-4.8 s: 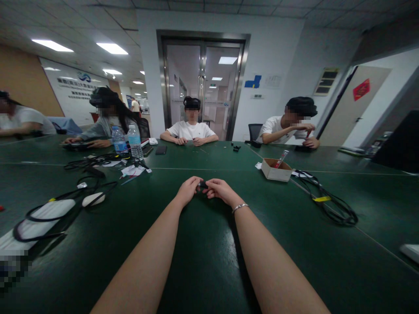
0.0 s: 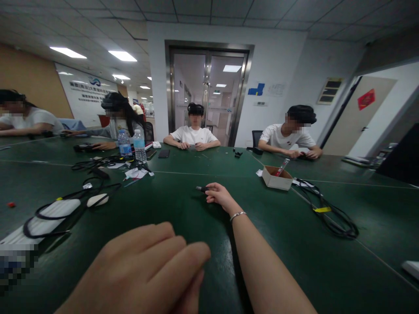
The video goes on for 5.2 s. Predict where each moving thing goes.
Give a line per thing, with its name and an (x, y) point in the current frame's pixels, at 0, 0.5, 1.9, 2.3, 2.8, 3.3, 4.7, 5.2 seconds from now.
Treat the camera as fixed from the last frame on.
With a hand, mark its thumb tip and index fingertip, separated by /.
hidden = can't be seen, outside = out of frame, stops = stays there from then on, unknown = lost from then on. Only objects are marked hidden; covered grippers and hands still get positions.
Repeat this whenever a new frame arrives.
left hand: (183, 286)/(200, 274) (199, 180)/(200, 179) (201, 186)/(204, 184) stops

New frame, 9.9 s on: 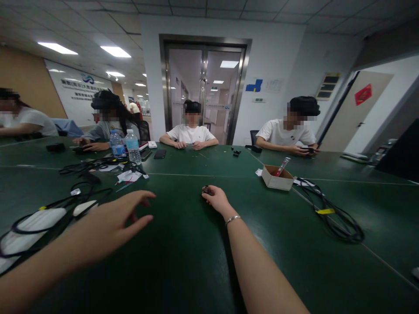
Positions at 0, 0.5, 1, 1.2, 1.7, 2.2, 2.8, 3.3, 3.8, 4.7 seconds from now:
left hand: (146, 216)/(148, 200) (203, 188)/(206, 188) (203, 187)/(203, 186) (202, 185)/(202, 185) (201, 183)/(200, 185) (201, 182)/(199, 186) stops
right hand: (202, 195)/(202, 190) (203, 193)/(203, 192) (208, 189)/(207, 184) (209, 187)/(208, 183) (209, 186)/(208, 183) (208, 188)/(209, 183) stops

